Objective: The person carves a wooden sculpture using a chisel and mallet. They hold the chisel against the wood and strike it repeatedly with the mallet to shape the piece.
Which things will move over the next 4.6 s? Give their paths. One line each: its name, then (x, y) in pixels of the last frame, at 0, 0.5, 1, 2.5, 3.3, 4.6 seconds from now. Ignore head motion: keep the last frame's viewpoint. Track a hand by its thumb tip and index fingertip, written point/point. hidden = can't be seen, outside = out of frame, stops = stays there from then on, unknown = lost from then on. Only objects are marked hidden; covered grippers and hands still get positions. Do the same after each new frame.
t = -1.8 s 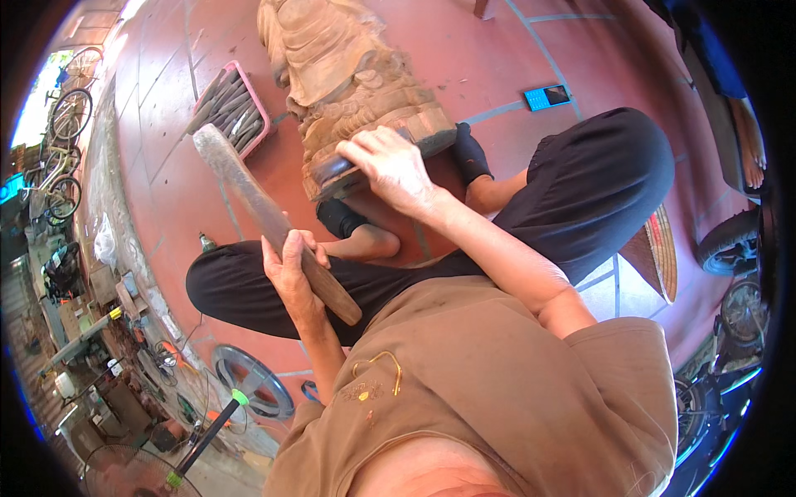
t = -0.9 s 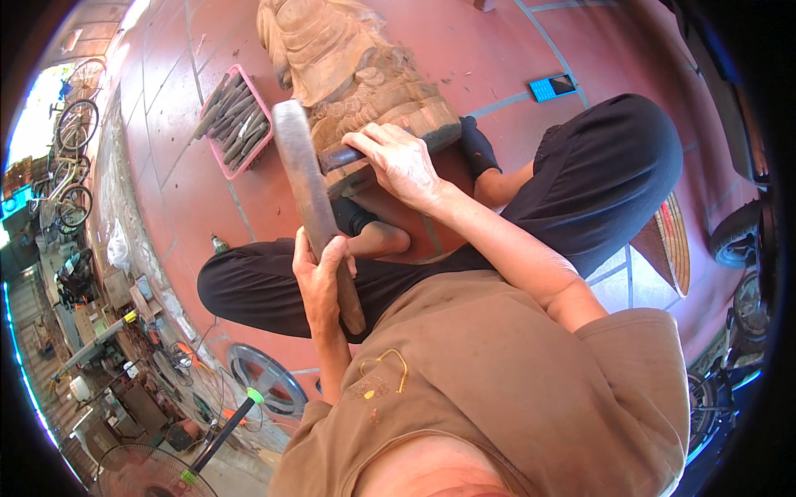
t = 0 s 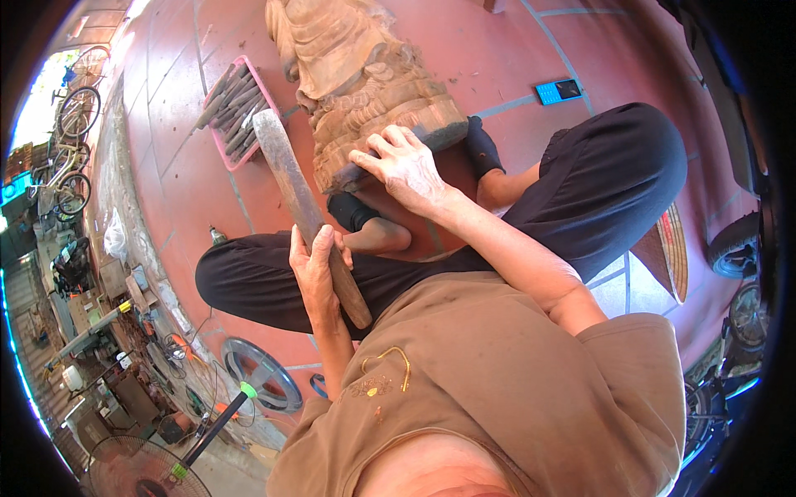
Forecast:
long wooden mallet: (308, 220) (308, 221) (289, 226) (311, 214) (322, 211) (325, 214)
left hand: (327, 224)/(324, 224) (327, 225)/(323, 224) (314, 238)/(307, 217) (332, 217)/(320, 211) (343, 214)/(333, 212) (346, 217)/(340, 219)
right hand: (375, 184)/(358, 155) (368, 175)/(349, 152) (370, 169)/(353, 145) (385, 167)/(361, 152) (372, 177)/(352, 155) (380, 161)/(351, 144)

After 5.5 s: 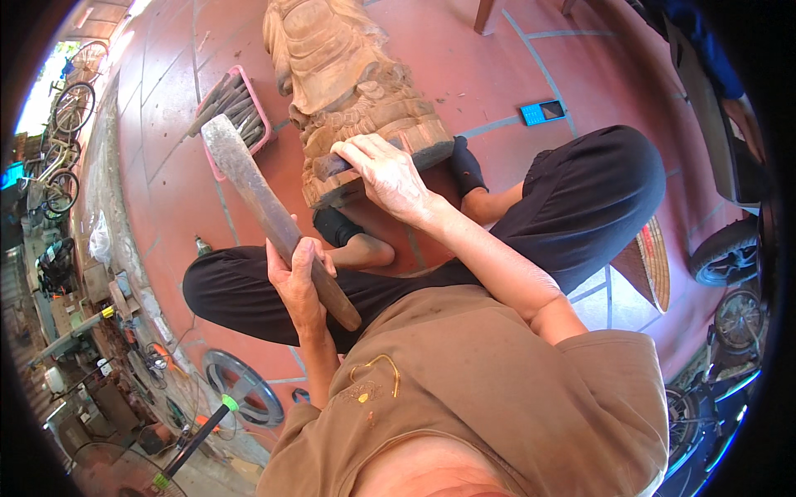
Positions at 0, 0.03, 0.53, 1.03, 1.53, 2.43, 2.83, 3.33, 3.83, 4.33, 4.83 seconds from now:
long wooden mallet: (277, 224) (278, 224) (287, 216) (291, 215) (313, 211) (284, 211) (294, 210) (276, 214) (284, 212) (279, 208) (297, 209)
dark-handled chisel: (358, 155) (358, 156) (358, 148) (354, 145) (355, 141) (351, 143) (351, 141) (352, 138) (351, 138) (357, 130) (351, 145)
left hand: (308, 237)/(295, 216) (309, 238)/(295, 217) (313, 229)/(301, 210) (317, 229)/(306, 210) (332, 225)/(323, 207) (312, 224)/(299, 204) (320, 222)/(309, 208) (299, 219)/(291, 201) (307, 222)/(294, 202) (301, 214)/(295, 195) (319, 220)/(310, 200)
right hand: (363, 169)/(339, 149) (363, 170)/(339, 149) (365, 163)/(340, 142) (360, 161)/(334, 138) (360, 155)/(337, 132) (346, 159)/(329, 133) (353, 158)/(330, 129) (352, 153)/(333, 127) (348, 154)/(330, 129) (353, 148)/(337, 121) (343, 160)/(328, 135)

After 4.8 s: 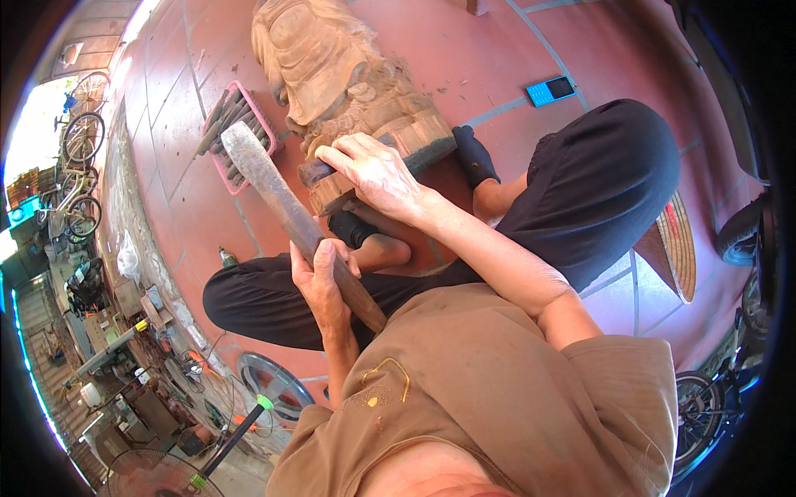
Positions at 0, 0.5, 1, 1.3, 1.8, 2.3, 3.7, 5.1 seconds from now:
long wooden mallet: (301, 229) (284, 232) (282, 233) (298, 223) (294, 225) (301, 218) stops
dark-handled chisel: (347, 158) (349, 149) (351, 149) (353, 158) (376, 152) (424, 130) (421, 153) (445, 111)
left hand: (322, 238)/(314, 217) (309, 241)/(300, 220) (312, 232)/(301, 212) (312, 227)/(310, 209) (304, 220)/(302, 208) (312, 216)/(313, 205) stops
right hand: (342, 173)/(322, 152) (346, 164)/(326, 142) (351, 165)/(328, 143) (352, 174)/(329, 157) (368, 162)/(360, 138) (408, 137)/(423, 127) (418, 164)/(403, 129) (439, 95)/(438, 88)

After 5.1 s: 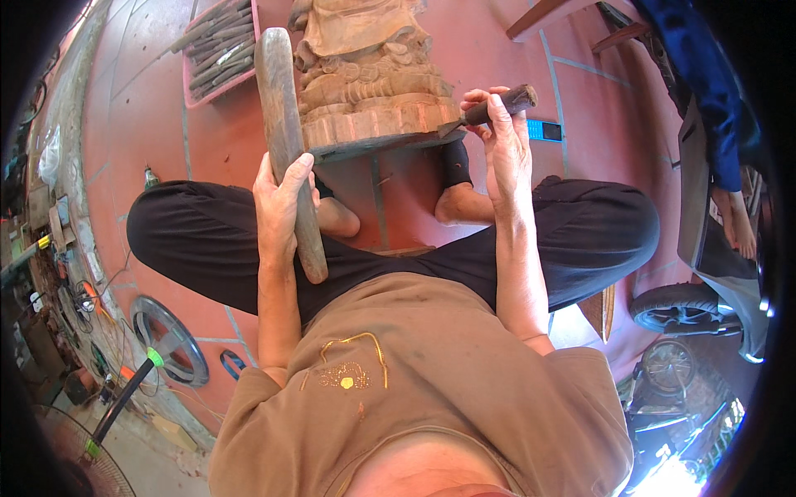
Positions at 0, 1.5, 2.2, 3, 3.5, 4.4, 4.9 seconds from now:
long wooden mallet: (289, 155) hidden (295, 154) (305, 151) (297, 156) (305, 154) (298, 157)
right hand: (494, 97)/(489, 90) (484, 99)/(486, 93) (475, 103)/(485, 93) (483, 99)/(485, 95) (484, 106)/(491, 97) (481, 92)/(486, 88) (482, 91)/(486, 86)

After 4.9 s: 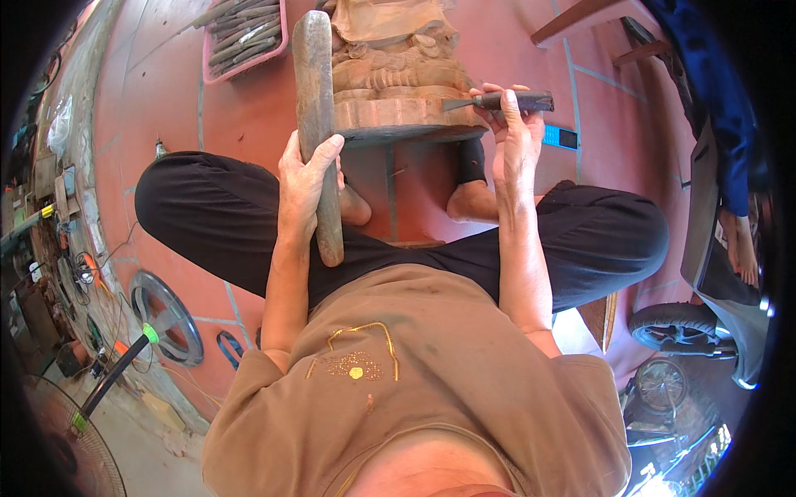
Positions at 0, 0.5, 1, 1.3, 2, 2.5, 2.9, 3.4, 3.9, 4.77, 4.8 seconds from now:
long wooden mallet: (317, 138) (316, 118) (315, 91) (461, 19) (466, 42) (423, 42) (433, 38) (471, 20) (475, 6) (491, 11) (503, 11)
dark-handled chisel: (496, 102) (481, 93) (477, 93) (478, 94) (477, 95) (475, 96) (475, 96) (477, 94) stops
right hand: (505, 90)/(509, 86) (479, 83)/(492, 77) (472, 83)/(486, 76) (473, 83)/(484, 77) (471, 83)/(479, 74) stops

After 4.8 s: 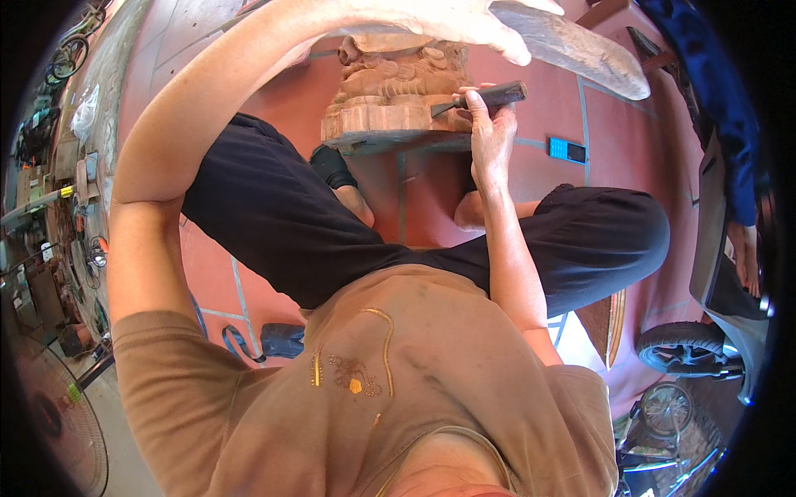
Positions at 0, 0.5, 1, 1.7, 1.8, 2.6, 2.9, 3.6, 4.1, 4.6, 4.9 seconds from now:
long wooden mallet: (491, 19) (482, 25) (434, 11) (469, 31) (468, 31) (475, 39) (476, 41) (427, 53) (434, 49) (480, 38) (424, 53)
left hand: (505, 53)/(541, 10) (499, 64)/(530, 18) (467, 54)/(503, 14) (496, 68)/(531, 21) (498, 68)/(532, 20) (506, 69)/(539, 27) (504, 73)/(540, 27) (467, 96)/(504, 53) (476, 84)/(513, 39) (498, 78)/(531, 29) (467, 88)/(505, 50)
right hand: (470, 91)/(479, 85) (470, 92)/(479, 88) (473, 96)/(481, 93) (476, 108)/(486, 101) stops

